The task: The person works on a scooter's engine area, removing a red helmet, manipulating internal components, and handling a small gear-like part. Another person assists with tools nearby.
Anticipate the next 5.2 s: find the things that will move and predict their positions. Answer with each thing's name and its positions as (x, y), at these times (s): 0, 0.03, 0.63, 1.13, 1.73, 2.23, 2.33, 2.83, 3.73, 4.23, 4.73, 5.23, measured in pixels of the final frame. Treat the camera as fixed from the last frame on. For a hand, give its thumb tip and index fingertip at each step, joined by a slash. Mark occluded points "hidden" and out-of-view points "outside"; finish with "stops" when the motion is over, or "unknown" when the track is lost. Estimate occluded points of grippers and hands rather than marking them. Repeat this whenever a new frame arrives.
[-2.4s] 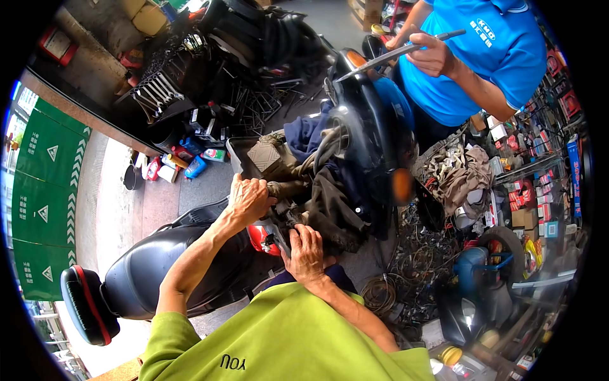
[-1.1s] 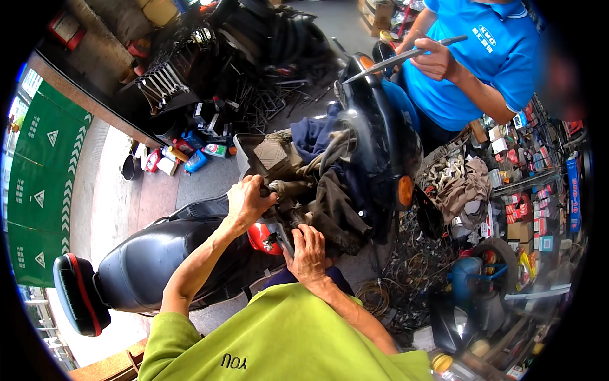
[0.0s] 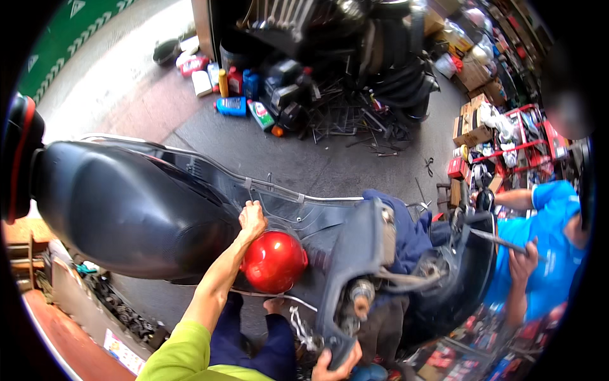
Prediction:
left hand: (255, 215)/(249, 205) (256, 214)/(252, 205) (247, 211)/(242, 201) (243, 249)/(232, 233) (201, 303)/(187, 294) (186, 310)/(178, 310) (187, 305)/(179, 304) (193, 292)/(183, 287) (192, 292)/(183, 287) (193, 299)/(183, 294) stops
right hand: (317, 345)/(342, 336) (317, 350)/(346, 341) (305, 354)/(337, 345) (309, 337)/(330, 331) (300, 317)/(323, 309) (298, 314)/(311, 312) (301, 316)/(314, 314) (302, 316)/(314, 315) (302, 318)/(314, 318) stops

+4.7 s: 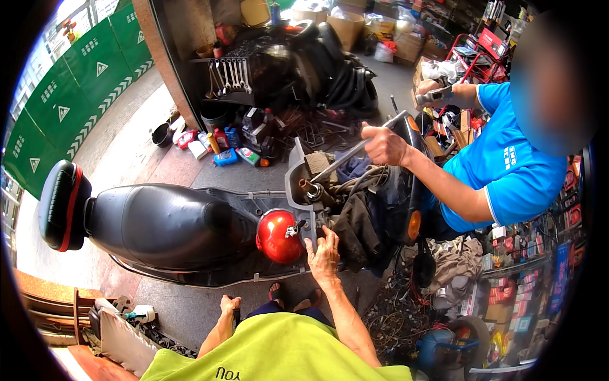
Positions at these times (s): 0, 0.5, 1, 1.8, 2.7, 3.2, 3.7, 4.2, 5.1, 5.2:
notched metal ring nut: (312, 191) (312, 191) (312, 191) (312, 191) (308, 194) (308, 192) (309, 192) (309, 193) (267, 181) (245, 182)
left hand: (240, 298)/(232, 299) (240, 298)/(232, 299) (249, 246)/(240, 241) (271, 235)/(262, 231) (305, 201)/(305, 191) (308, 202)/(304, 189) (307, 201)/(304, 189) (309, 203)/(306, 188) (271, 185)/(270, 170) (253, 185)/(249, 171)
right hand: (307, 239)/(317, 242) (306, 240)/(318, 243) (308, 240)/(319, 243) (299, 249)/(312, 248) stops

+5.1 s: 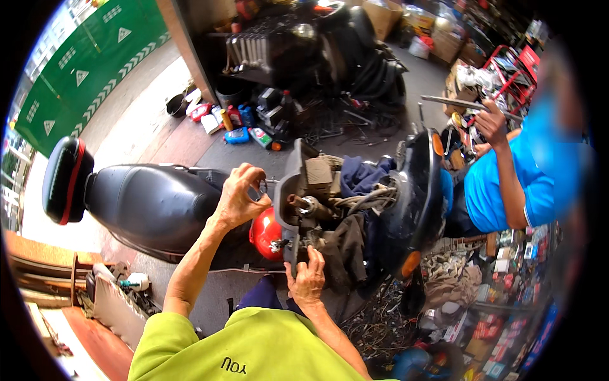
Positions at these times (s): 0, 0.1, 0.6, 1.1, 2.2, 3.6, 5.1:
notched metal ring nut: (257, 190) (234, 186) hidden hidden hidden hidden hidden
left hand: (261, 195)/(261, 177) (243, 189)/(241, 174) (267, 208)/(261, 203) (265, 210)/(262, 206) (297, 212)/(299, 199) (301, 212)/(305, 194) (238, 286)/(229, 282)
right hand: (286, 264)/(301, 266) (289, 266)/(303, 268) (320, 304)/(351, 295) (319, 305)/(347, 299) (284, 260)/(298, 263) stops

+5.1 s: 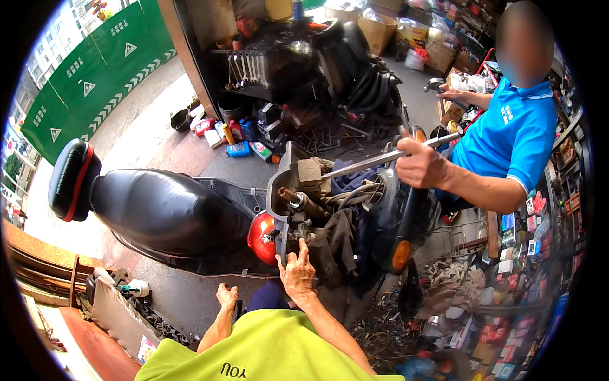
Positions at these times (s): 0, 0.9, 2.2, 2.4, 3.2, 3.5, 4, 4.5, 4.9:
left hand: (234, 288)/(227, 285) (227, 280)/(221, 277) (229, 280)/(223, 277) (230, 280)/(224, 277) (233, 270)/(228, 267) (234, 277)/(229, 274) (232, 285)/(227, 284) stops

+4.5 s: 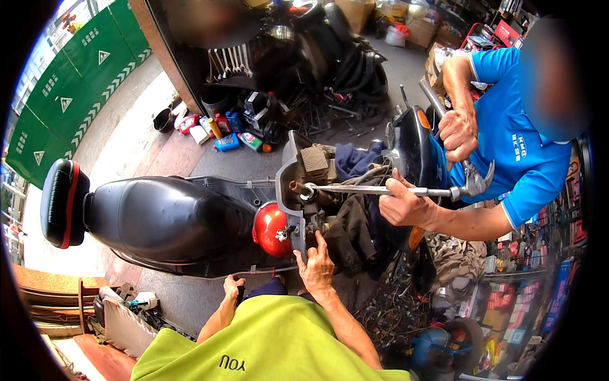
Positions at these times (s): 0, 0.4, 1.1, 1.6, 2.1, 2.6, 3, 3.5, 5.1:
left hand: (243, 280)/(237, 279) (243, 281)/(238, 279) (242, 269)/(237, 266) (246, 216)/(241, 210) (261, 212)/(257, 203) (306, 198)/(309, 180) (299, 203)/(300, 192) (307, 197)/(298, 186) (313, 200)/(299, 195)

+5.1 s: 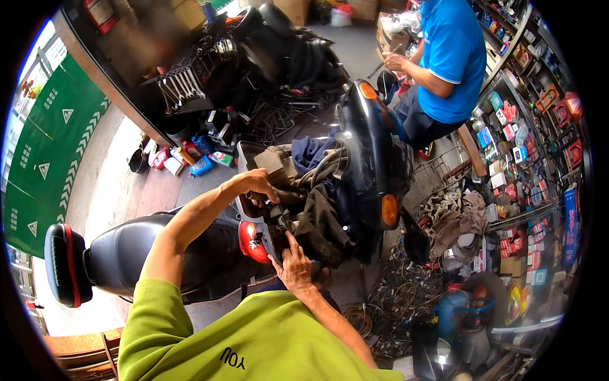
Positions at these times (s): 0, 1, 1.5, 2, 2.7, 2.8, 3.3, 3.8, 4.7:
left hand: (279, 201)/(266, 200) (263, 206)/(261, 199) (273, 199)/(264, 199) (264, 206)/(262, 198) (268, 209)/(260, 197) (267, 208)/(261, 197) (274, 204)/(264, 201) (270, 206)/(255, 200) (263, 207)/(269, 191)

